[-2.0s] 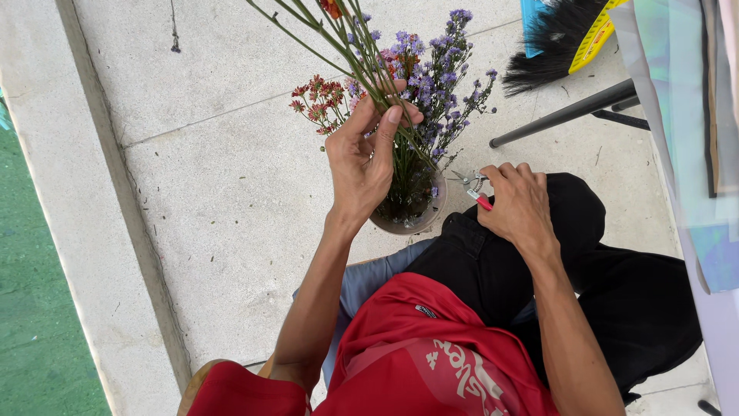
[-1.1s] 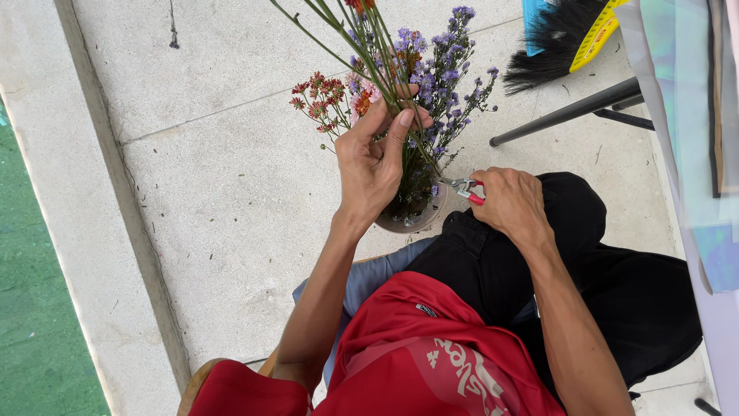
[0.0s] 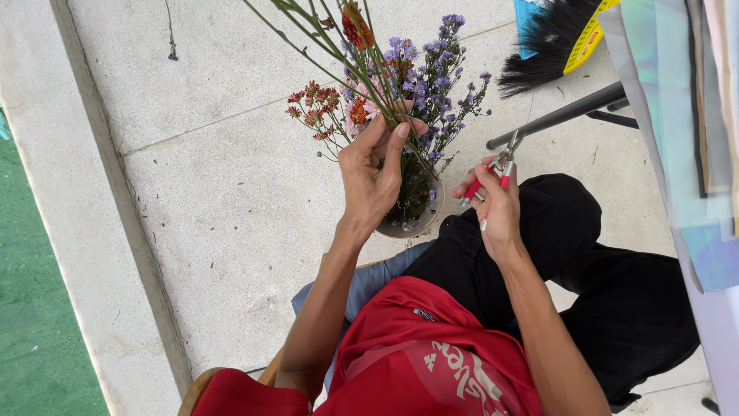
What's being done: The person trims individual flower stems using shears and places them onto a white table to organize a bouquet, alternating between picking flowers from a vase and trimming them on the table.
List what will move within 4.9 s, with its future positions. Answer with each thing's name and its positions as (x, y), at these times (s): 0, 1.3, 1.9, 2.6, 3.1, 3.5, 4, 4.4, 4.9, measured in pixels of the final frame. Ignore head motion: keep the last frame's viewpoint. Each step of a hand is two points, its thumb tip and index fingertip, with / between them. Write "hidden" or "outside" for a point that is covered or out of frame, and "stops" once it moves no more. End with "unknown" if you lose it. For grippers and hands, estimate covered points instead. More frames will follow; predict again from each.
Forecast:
red-handled pruning shears: (499, 165) (720, 319) outside outside outside outside outside (737, 346) (534, 170)
bunch of long-stemmed orange chrysanthemums: (360, 72) outside outside outside outside outside outside hidden hidden
left hand: (405, 127)/(412, 104) outside outside outside outside outside outside (546, 220)/(541, 236) (390, 189)/(389, 183)
right hand: (471, 170)/(474, 165) (678, 289)/(690, 263) outside outside outside outside unknown

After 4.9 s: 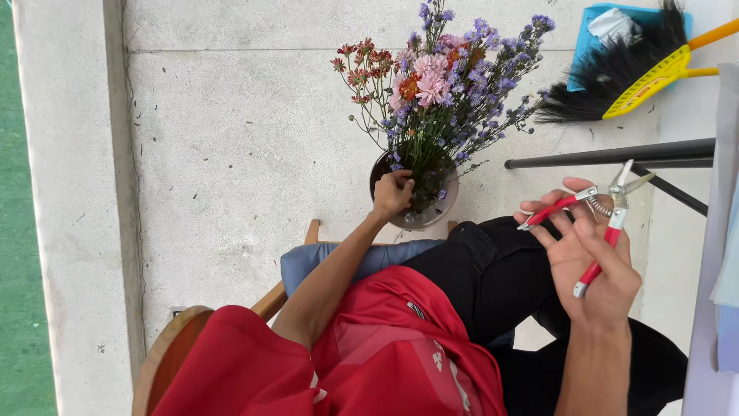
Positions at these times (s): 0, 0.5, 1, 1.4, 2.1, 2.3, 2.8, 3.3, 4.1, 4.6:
red-handled pruning shears: (600, 214) (510, 165) (515, 175) (510, 176) (504, 174) stops
left hand: (410, 180)/(411, 173) (420, 168)/(415, 168) (413, 178)/(410, 179) (419, 179)/(408, 176) (433, 186)/(431, 183) (435, 186)/(427, 182) (430, 166)/(417, 180) (423, 189)/(417, 186) (426, 187)/(414, 185) (415, 174)/(417, 175)
right hand: (581, 229)/(573, 187) (513, 155)/(499, 146) (513, 162)/(503, 157) (508, 161)/(501, 156) (503, 161)/(497, 161) stops

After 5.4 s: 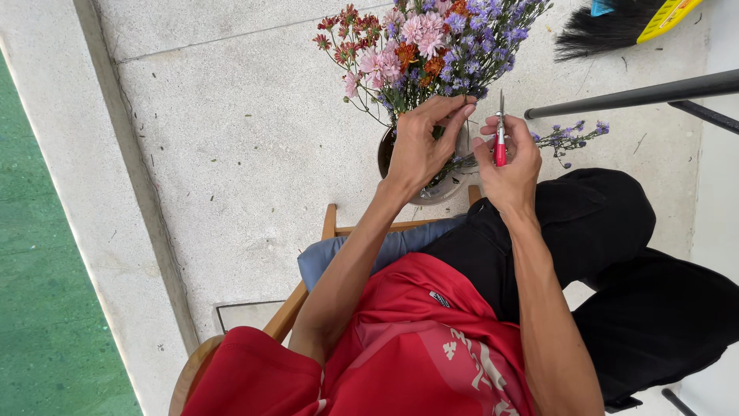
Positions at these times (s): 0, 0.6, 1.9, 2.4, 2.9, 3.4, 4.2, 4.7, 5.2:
red-handled pruning shears: (500, 134) (527, 124) (519, 120) (499, 118) (513, 96) (540, 83) (545, 112) (520, 114) (478, 120)
thin sprigs of purple and wilted flowers: (483, 98) (551, 81) (541, 76) (489, 85) (497, 71) (518, 65) (546, 70) (517, 66) (460, 57)
left hand: (472, 105)/(478, 96) (428, 152)/(424, 148) (427, 130)/(425, 129) (472, 108)/(474, 101) (491, 92)/(493, 85) (489, 86)/(490, 72) (461, 145)/(460, 145) (449, 101)/(456, 95) (456, 77)/(460, 68)
right hand: (476, 140)/(487, 121) (497, 128)/(506, 115) (492, 127)/(499, 113) (474, 128)/(482, 118) (485, 102)/(494, 92) (501, 88)/(520, 78) (511, 108)/(525, 99) (491, 115)/(502, 105) (459, 123)/(463, 113)

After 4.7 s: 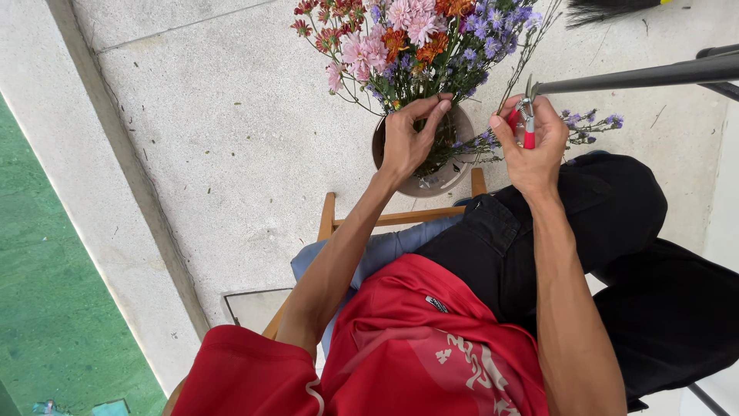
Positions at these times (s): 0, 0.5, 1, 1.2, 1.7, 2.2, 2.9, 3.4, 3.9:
red-handled pruning shears: (525, 114) (478, 124) (483, 113) (492, 105) (525, 86) (526, 82) (516, 84) (514, 95) (549, 113)
thin sprigs of purple and wilted flowers: (522, 60) (455, 56) (460, 52) (463, 54) (492, 70) (486, 70) (474, 63) (477, 53) outside
left hand: (446, 102)/(453, 94) (451, 81)/(456, 68) (458, 68)/(466, 58) (461, 62)/(469, 51) (466, 116)/(474, 98) (470, 135)/(475, 121) (466, 129)/(471, 114) (468, 130)/(471, 112) (465, 105)/(462, 87)
right hand: (492, 116)/(505, 105) (457, 128)/(461, 116) (456, 122)/(463, 110) (460, 119)/(470, 106) (475, 95)/(495, 81) (474, 93)/(493, 77) (465, 99)/(481, 79) (464, 108)/(480, 77) (500, 123)/(520, 95)

